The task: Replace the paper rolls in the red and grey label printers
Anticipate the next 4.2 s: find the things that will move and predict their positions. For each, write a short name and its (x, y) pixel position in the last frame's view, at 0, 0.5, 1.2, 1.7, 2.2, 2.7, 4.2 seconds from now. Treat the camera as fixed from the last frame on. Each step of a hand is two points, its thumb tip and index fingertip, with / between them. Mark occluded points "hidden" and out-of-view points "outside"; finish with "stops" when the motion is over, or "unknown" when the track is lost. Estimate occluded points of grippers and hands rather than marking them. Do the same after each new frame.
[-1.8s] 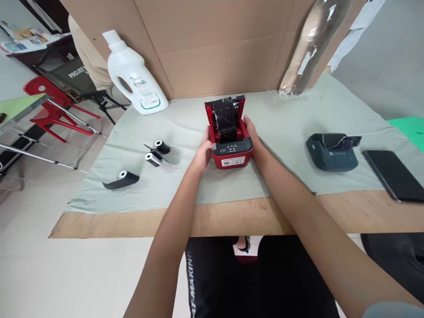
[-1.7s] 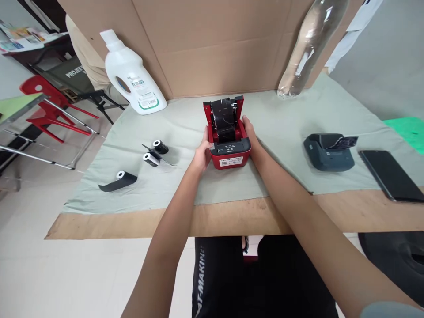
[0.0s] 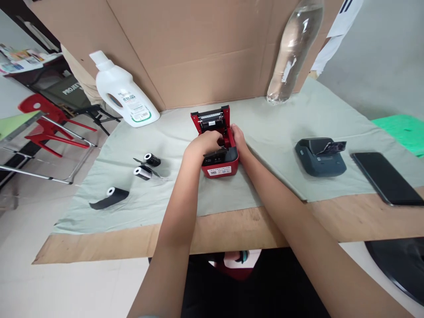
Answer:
black paper roll with white core: (219, 144) (203, 124) (153, 158) (152, 150) (163, 152) (169, 153) (126, 160)
left hand: (220, 151)/(223, 148) (205, 133)/(207, 120) (160, 147)/(153, 146) (160, 145)/(147, 145) (175, 151)/(164, 147) (176, 149)/(169, 152) (112, 157)/(117, 156)

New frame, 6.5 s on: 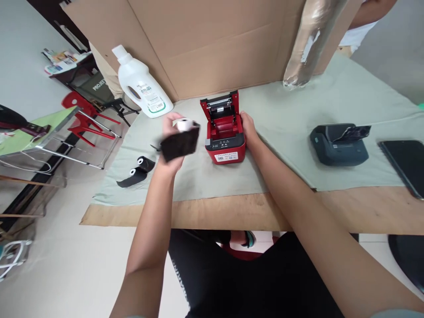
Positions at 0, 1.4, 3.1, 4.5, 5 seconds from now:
red label printer: hidden (228, 146) (226, 139) (306, 102) (306, 102)
black paper roll with white core: (184, 131) (222, 134) hidden hidden hidden
left hand: (194, 126)/(187, 118) (230, 137)/(231, 132) (225, 157)/(210, 125) (319, 149)/(290, 127) (314, 169)/(321, 115)

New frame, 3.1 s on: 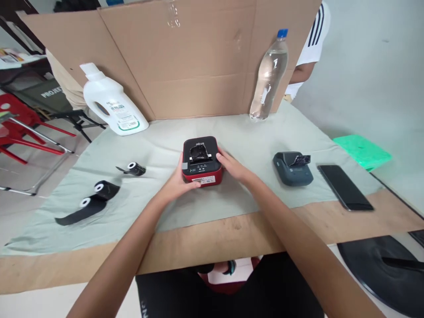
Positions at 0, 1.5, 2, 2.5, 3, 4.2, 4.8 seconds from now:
red label printer: (201, 163) (265, 134) stops
grey label printer: (293, 169) (293, 169) (288, 170) (200, 172) (200, 174) (200, 175) (198, 178)
left hand: (201, 182)/(186, 148) (278, 173)/(256, 153) (276, 190)/(276, 146) (200, 193)/(196, 152) (201, 195)/(193, 155) (186, 178)/(190, 175) (190, 170)/(191, 161)
right hand: (211, 151)/(207, 143) (292, 137)/(281, 138) (304, 144)/(281, 147) (208, 153)/(207, 144) (206, 160)/(206, 144) (209, 159)/(211, 145) (210, 158)/(212, 144)

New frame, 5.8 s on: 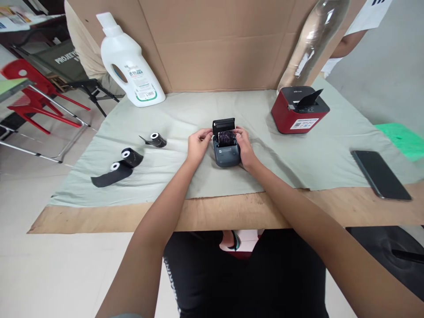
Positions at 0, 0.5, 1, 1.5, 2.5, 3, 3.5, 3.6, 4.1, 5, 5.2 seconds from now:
thin black paper roll: (227, 139) (227, 139) (224, 134) (227, 139) (215, 130) (211, 130) (153, 138) (143, 151) (145, 152) (148, 154) (148, 154)
black paper roll with long tail: (121, 170) (121, 170) (121, 170) (121, 170) (121, 170) (121, 170) (121, 170) (121, 170) (121, 170) (130, 179) (125, 168)
left hand: (211, 133)/(213, 131) (208, 138)/(216, 130) (208, 137)/(215, 128) (208, 137)/(215, 129) (216, 137)/(214, 131) (212, 137)/(207, 128) (204, 131)/(200, 124) (205, 131)/(199, 126) (203, 130)/(199, 126) (206, 134)/(206, 129) (205, 134)/(205, 129)
right hand: (237, 132)/(227, 129) (243, 131)/(226, 135) (233, 127)/(233, 132) (234, 138)/(229, 141) (217, 140)/(215, 133) (212, 136)/(212, 132) (154, 140)/(156, 137) (143, 153)/(145, 149) (115, 160)/(109, 162) (138, 178)/(128, 176) (134, 170)/(124, 166)

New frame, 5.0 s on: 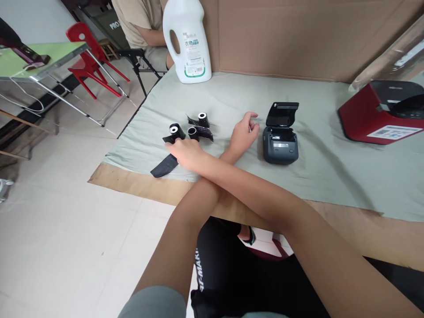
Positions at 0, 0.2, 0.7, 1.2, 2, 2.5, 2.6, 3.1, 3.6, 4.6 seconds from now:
black paper roll with long tail: (174, 155) (176, 143) (305, 116) (279, 133) (282, 139) hidden hidden hidden hidden hidden
left hand: (257, 124)/(259, 119) (255, 123)/(256, 118) (263, 119)/(264, 127) (272, 142)/(274, 129) (264, 136)/(270, 132) (269, 138)/(265, 126) (268, 138)/(265, 126) (266, 138)/(265, 126) (267, 136)/(264, 125) (268, 141)/(265, 125)
right hand: (182, 155)/(172, 152) (185, 147)/(176, 141) (312, 112)/(309, 113) (286, 131)/(278, 127) (299, 123)/(299, 128) (291, 140)/(297, 131) (291, 141)/(297, 130) (290, 142)/(294, 130) (289, 140)/(285, 127) (285, 132)/(280, 127)

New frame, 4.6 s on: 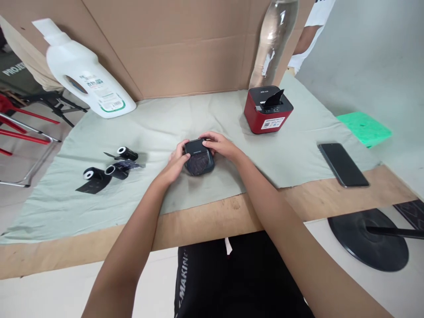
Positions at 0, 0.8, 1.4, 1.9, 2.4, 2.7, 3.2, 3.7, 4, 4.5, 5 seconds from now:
red label printer: (268, 110) (268, 110) (268, 110) (266, 111) (236, 99) (197, 143) stops
grey label printer: (198, 156) (289, 146) (296, 146) (290, 146) stops
left hand: (190, 155)/(188, 140) (279, 173)/(274, 124) (287, 167)/(285, 128) (245, 95)/(248, 93) unknown
right hand: (200, 143)/(198, 139) (289, 118)/(276, 122) (295, 126)/(287, 129) (276, 122)/(272, 110) (241, 128)/(238, 92) (200, 166)/(201, 128) (198, 165)/(205, 128) stops

